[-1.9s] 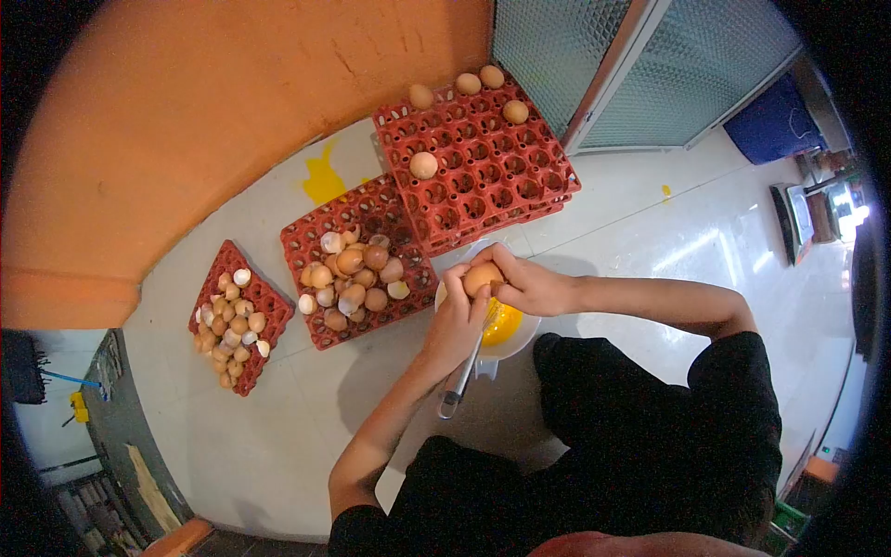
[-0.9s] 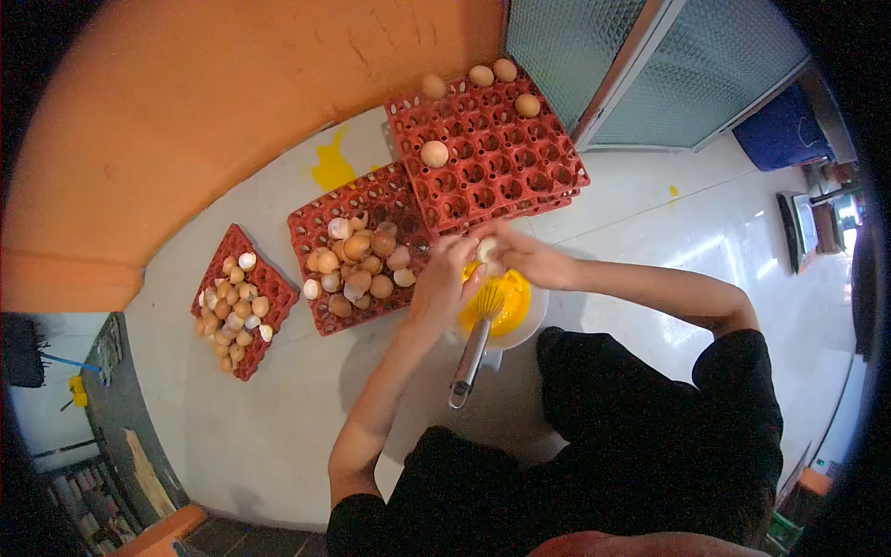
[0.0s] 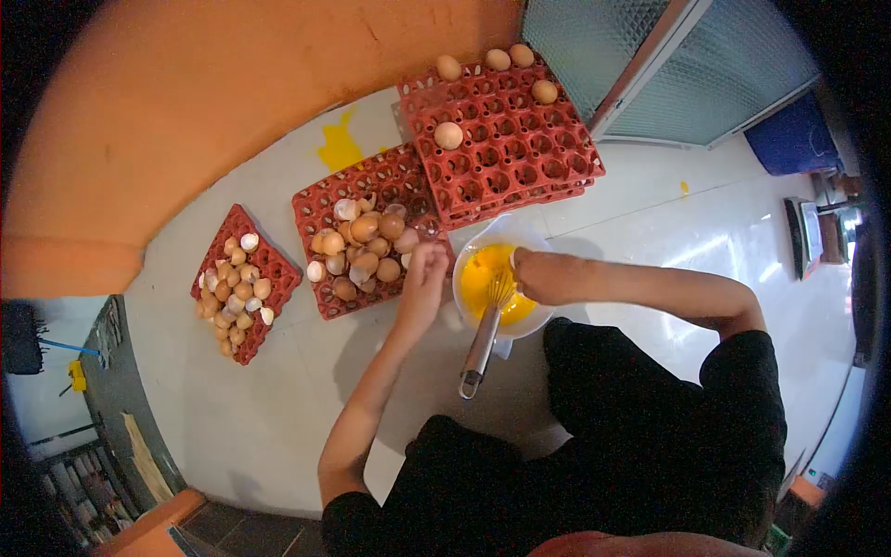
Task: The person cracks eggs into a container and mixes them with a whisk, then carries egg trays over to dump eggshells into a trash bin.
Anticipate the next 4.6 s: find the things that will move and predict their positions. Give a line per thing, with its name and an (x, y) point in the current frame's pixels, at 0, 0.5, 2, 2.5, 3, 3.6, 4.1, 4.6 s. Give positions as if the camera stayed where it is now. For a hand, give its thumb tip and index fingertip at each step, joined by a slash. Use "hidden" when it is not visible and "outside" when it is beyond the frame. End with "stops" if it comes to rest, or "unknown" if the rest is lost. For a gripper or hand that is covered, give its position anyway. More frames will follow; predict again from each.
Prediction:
metal whisk: (483, 338) (483, 338) (567, 221) (551, 264) (561, 274) (534, 264) (564, 246) (554, 253)
brown egg: (518, 260) (405, 205) (415, 206) stops
left hand: (447, 263)/(441, 252) (483, 340)/(470, 320) (477, 307)/(448, 261) (470, 307)/(448, 260) (470, 311)/(448, 263) (471, 308)/(454, 265) (478, 309)/(458, 266) (472, 305)/(453, 259)
right hand: (523, 285)/(517, 280) (393, 202)/(400, 208) (555, 188)/(568, 198) (525, 268)/(538, 271) (532, 260)/(542, 265) (510, 262)/(514, 258) (556, 226)/(553, 222) (539, 244)/(542, 248)

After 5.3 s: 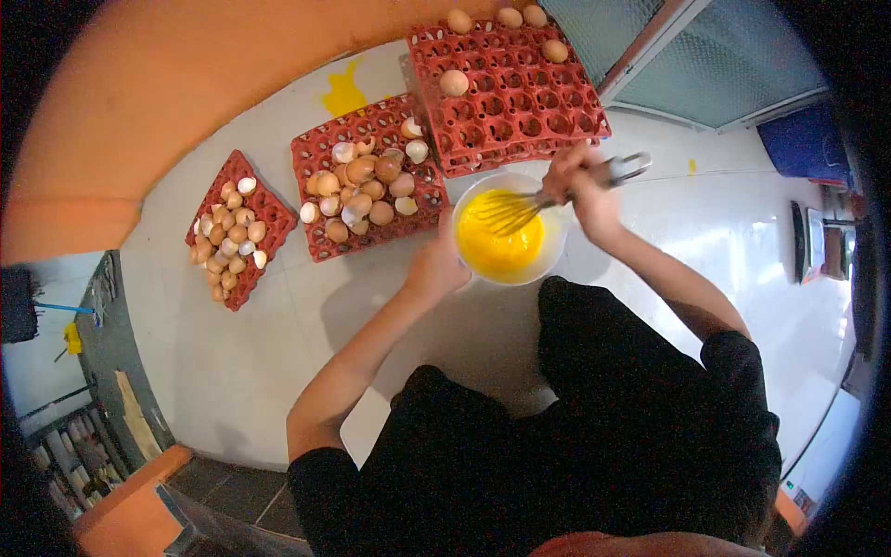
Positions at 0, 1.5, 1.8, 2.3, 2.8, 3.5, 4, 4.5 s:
clear plastic jug: (508, 228) (496, 236) (502, 236) (502, 220) (502, 213) (501, 218) (509, 209) (509, 209)
metal whisk: (562, 192) (561, 230) (549, 192) (560, 196) stops
brown egg: (554, 52) (554, 52) (554, 52) (554, 52) (550, 48) (601, 98) (564, 256) (523, 205)
left hand: (472, 251)/(455, 209) (469, 253)/(461, 214) (472, 251)/(463, 211) (463, 247)/(452, 206) (472, 245)/(455, 207) (487, 250)/(468, 209) (506, 280)/(514, 232) (519, 230)/(514, 178)
right hand: (559, 173)/(567, 175) (537, 222)/(548, 231) (547, 153)/(543, 159) (569, 61)/(582, 36) (547, 61)/(540, 33) (607, 83)/(591, 65) (555, 271)/(554, 244) (519, 224)/(508, 191)

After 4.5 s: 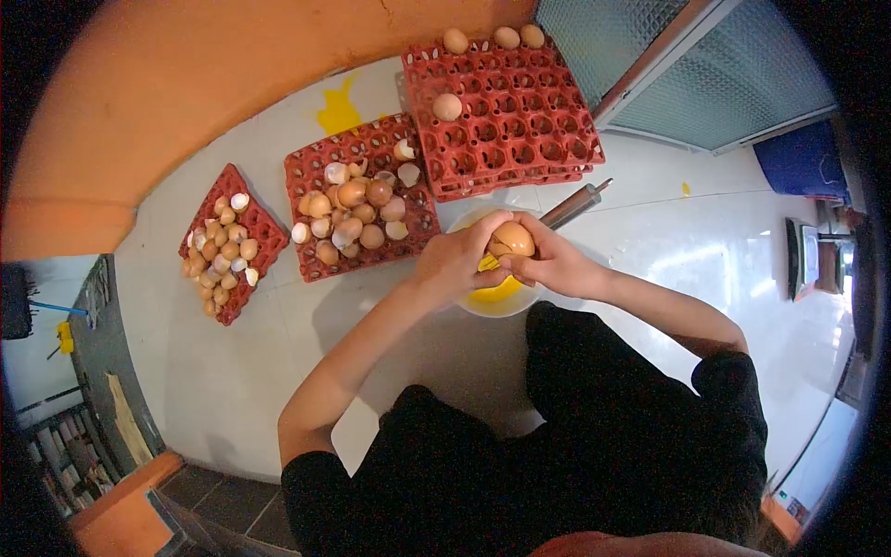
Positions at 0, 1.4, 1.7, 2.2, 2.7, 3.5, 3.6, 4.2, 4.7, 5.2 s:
brown egg: (511, 241) (542, 284) (575, 368) (571, 447) (517, 309) (488, 226) (488, 225) (488, 467) (459, 377) (442, 232)
left hand: (506, 265)/(504, 213) (440, 205)/(432, 181) (437, 219)/(432, 198) (430, 229)/(424, 208) (429, 233)/(424, 212) (490, 227)/(466, 210) (491, 229)/(467, 211) (491, 442)/(492, 377) (465, 324)/(452, 302) (433, 236)/(420, 209)
right hand: (506, 263)/(497, 227) (550, 322)/(499, 260) (544, 378)/(499, 356) (565, 440)/(516, 427) (510, 309)/(488, 292) (525, 254)/(475, 188) (517, 255)/(475, 191) (545, 254)/(474, 216) (536, 250)/(493, 211) (504, 259)/(489, 234)

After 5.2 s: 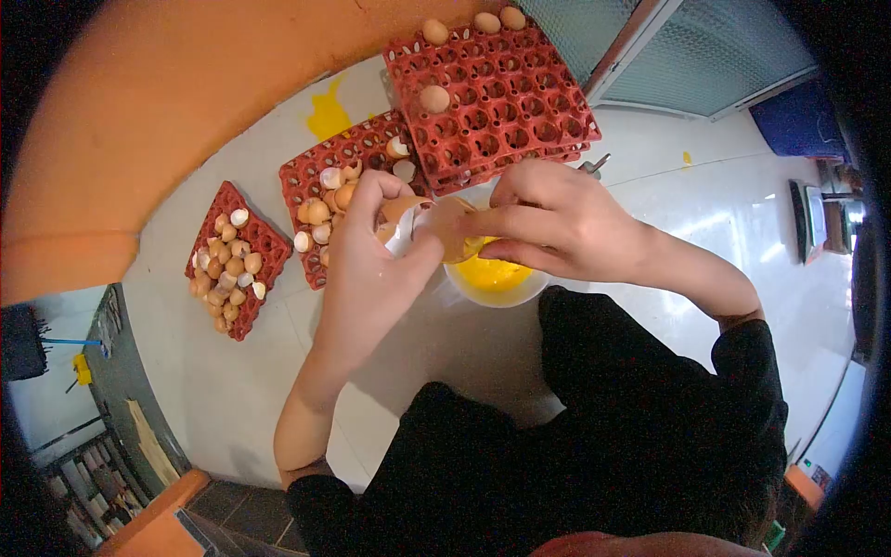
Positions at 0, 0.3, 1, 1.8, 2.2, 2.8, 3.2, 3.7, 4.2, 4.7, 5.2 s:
clear plastic jug: (497, 265) (497, 265) (497, 265) (497, 265) (497, 265) (498, 247) (494, 235) hidden hidden hidden (491, 318)
metal whisk: (590, 168) (590, 168) (590, 168) (549, 204) (564, 218) (557, 235) (574, 212) (599, 297) (610, 310) (614, 269) (593, 320)
brown egg: (429, 228) (437, 227) (420, 194) (349, 186) (360, 167) (360, 167) (360, 167) hidden hidden hidden hidden
left hand: (427, 232)/(410, 207) (434, 231)/(410, 202) (378, 208)/(359, 183) (338, 188)/(323, 191) (336, 181)/(334, 189) (479, 301)/(456, 268) (475, 295)/(458, 280) unknown
right hand: (503, 249)/(484, 224) (502, 241)/(491, 226) (569, 482)/(564, 484) (563, 181)/(562, 173) (617, 173)/(609, 185) (552, 237)/(558, 236) (596, 171)/(601, 192) (660, 261)/(653, 281) (654, 288)/(650, 300) (630, 290)/(631, 304) (615, 298)/(620, 304)

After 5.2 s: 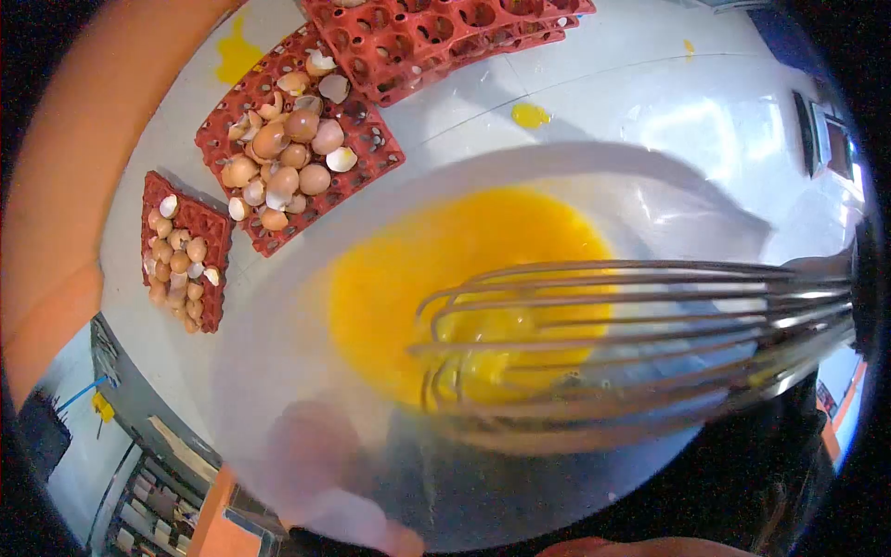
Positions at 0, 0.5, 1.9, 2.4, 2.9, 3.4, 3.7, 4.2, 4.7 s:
clear plastic jug: (480, 334) (453, 304) (447, 229) (453, 238) stops
metal whisk: (668, 341) (640, 277) (463, 154) stops
brown egg: outside outside outside outside outside (568, 238) (536, 262) stops
left hand: (445, 489)/(406, 423) (408, 441)/(357, 394) (462, 305)/(433, 285) (413, 346)/(375, 337) (412, 340)/(380, 328) (384, 492)/(363, 508) outside outside outside
right hand: (719, 316)/(708, 302) (674, 377)/(679, 345) outside outside outside (543, 287)/(499, 200) (519, 275)/(503, 250) (516, 272)/(494, 250) (517, 268)/(500, 242)

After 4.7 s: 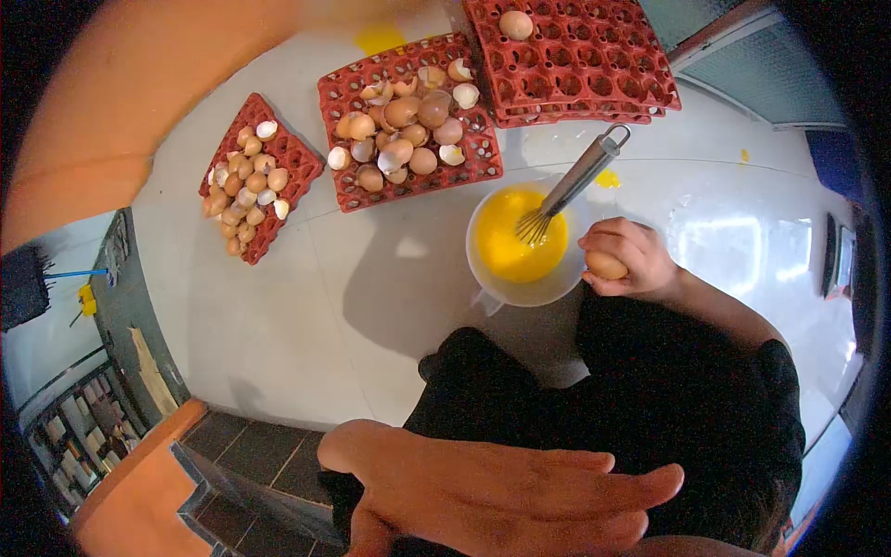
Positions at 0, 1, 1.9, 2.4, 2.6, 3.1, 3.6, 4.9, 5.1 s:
metal whisk: (574, 184) (574, 184) (574, 184) (574, 184) (574, 184) (574, 184) (574, 184) (608, 231) (598, 235)
brown egg: (606, 263) (597, 260) (588, 257) (552, 238) (550, 239) (557, 208) (519, 183) (429, 79) (429, 79)
left hand: outside/(593, 550) (369, 128)/(372, 105) (520, 259)/(545, 232) (535, 262)/(551, 213) (521, 248)/(543, 219) (503, 215)/(529, 226) (491, 147)/(534, 148) (521, 302)/(509, 288) (522, 294)/(507, 284)
right hand: (588, 273)/(590, 244) (584, 273)/(580, 247) (580, 264)/(577, 244) (552, 263)/(541, 219) (565, 262)/(540, 215) (569, 228)/(539, 189) (529, 216)/(506, 137) (604, 201)/(613, 222) (583, 221)/(595, 231)

